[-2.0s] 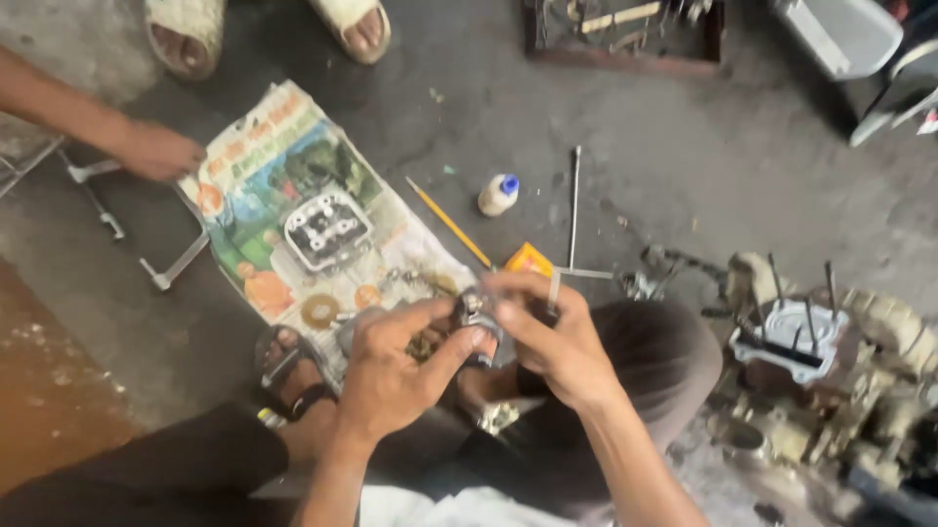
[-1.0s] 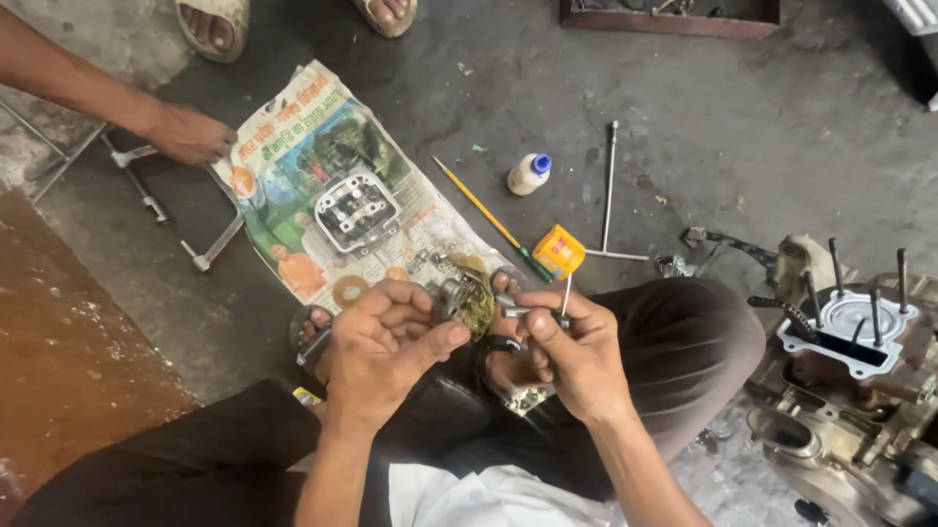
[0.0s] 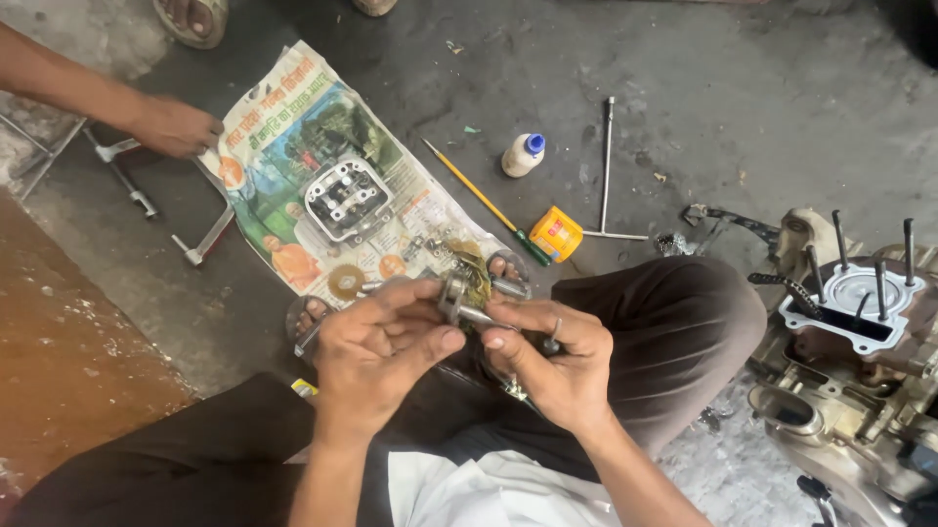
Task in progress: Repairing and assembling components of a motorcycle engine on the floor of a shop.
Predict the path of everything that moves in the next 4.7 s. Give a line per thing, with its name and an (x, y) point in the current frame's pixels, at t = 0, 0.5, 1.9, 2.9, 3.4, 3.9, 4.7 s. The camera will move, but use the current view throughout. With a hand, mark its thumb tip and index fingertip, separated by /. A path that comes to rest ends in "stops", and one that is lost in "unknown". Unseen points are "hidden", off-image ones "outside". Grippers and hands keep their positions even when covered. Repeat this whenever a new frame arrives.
metal rocker arm: (453, 299) (471, 300) (463, 300) (454, 300) (148, 251) hidden hidden
small green-handled screwdriver: (553, 340) (550, 337) (545, 352) (540, 355) (548, 340) hidden hidden
left hand: (447, 335)/(435, 290) (453, 324)/(462, 296) (446, 319)/(453, 293) (442, 324)/(450, 301) (103, 270)/(150, 248) (168, 252)/(191, 254) (97, 289)/(123, 263)
right hand: (494, 330)/(496, 309) (486, 330)/(488, 314) (486, 333)/(496, 320) (479, 336)/(488, 322) (549, 295)/(530, 297) (495, 232)/(501, 220) (491, 264)/(491, 243)

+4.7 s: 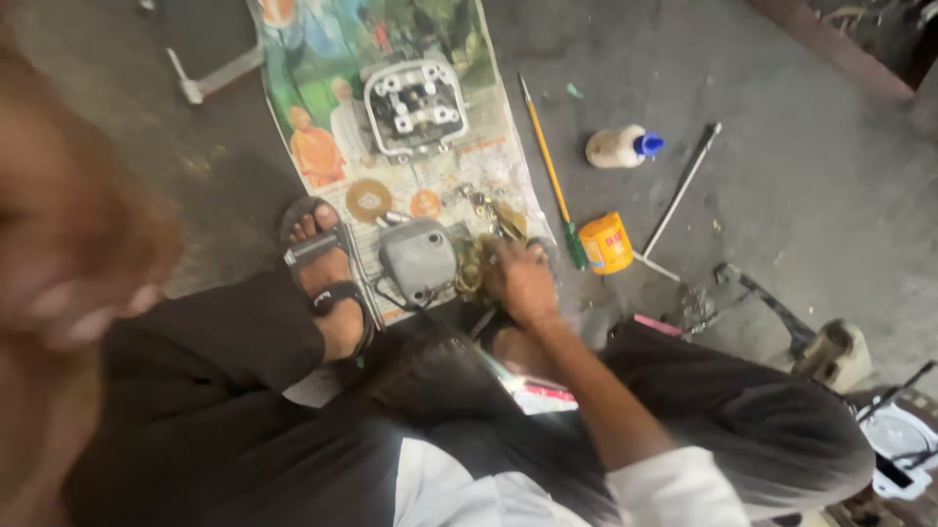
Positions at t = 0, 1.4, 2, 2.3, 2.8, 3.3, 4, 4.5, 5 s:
metal rocker arm: hidden (402, 58) (409, 54) (415, 56) (414, 52) (414, 45) (417, 49) (421, 51) (410, 49)
short steel rocker shaft pin: hidden hidden hidden (479, 163) (455, 160) (434, 159) (434, 129) (435, 124) hidden
small green-handled screwdriver: hidden hidden hidden (498, 182) (476, 182) (463, 187) hidden hidden (434, 140)
left hand: (127, 225)/(163, 202) (394, 83)/(395, 63) (401, 80)/(402, 65) (403, 80)/(409, 64) (404, 75)/(406, 61) (405, 69)/(406, 57) (409, 70)/(409, 55) (410, 73)/(413, 59) (403, 73)/(404, 58)
right hand: (484, 280)/(487, 260) (478, 238)/(479, 238) (546, 214)/(540, 218) (492, 167)/(479, 158) (452, 168)/(446, 161) (436, 166)/(428, 171) (432, 139)/(431, 144) (434, 126)/(431, 128) (428, 132)/(429, 129)

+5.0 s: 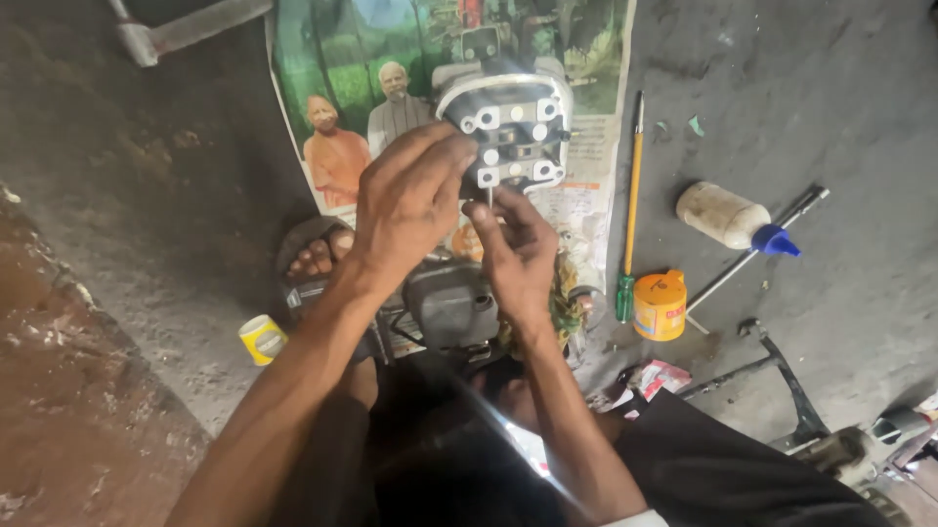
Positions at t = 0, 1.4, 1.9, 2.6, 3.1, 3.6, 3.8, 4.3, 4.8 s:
metal rocker arm: (481, 146) (484, 135) (481, 136) (481, 136) (481, 136) (481, 136) (481, 136) (500, 142) (495, 145)
small green-handled screwdriver: (494, 212) hidden hidden (497, 217) (492, 204) (486, 200) (520, 191) (606, 167) (608, 168)
left hand: (463, 156)/(465, 141) (469, 147)/(467, 132) (485, 173)/(463, 76) (480, 182)/(479, 89) (472, 180)/(472, 87) (464, 178)/(472, 88) (470, 188)/(469, 90) (477, 159)/(472, 141) (475, 159)/(473, 141)
right hand: (488, 207)/(486, 193) (495, 182)/(558, 75) (514, 226)/(565, 169) (496, 228)/(484, 212) (489, 211)/(472, 210) (488, 204)/(470, 215) (509, 227)/(501, 228) (575, 153)/(580, 131) (571, 152)/(572, 137)

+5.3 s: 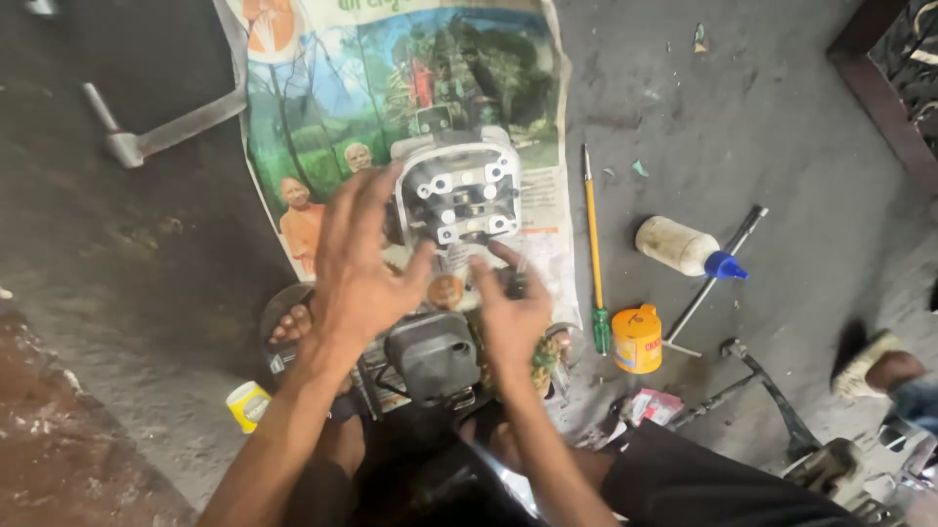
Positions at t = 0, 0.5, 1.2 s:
small green-handled screwdriver: (517, 281) (482, 263) (494, 270)
left hand: (421, 234)/(395, 175) (398, 255)/(406, 174) (460, 252)/(462, 127)
right hand: (482, 251)/(496, 239) (460, 247)/(475, 241) (476, 253)/(485, 246)

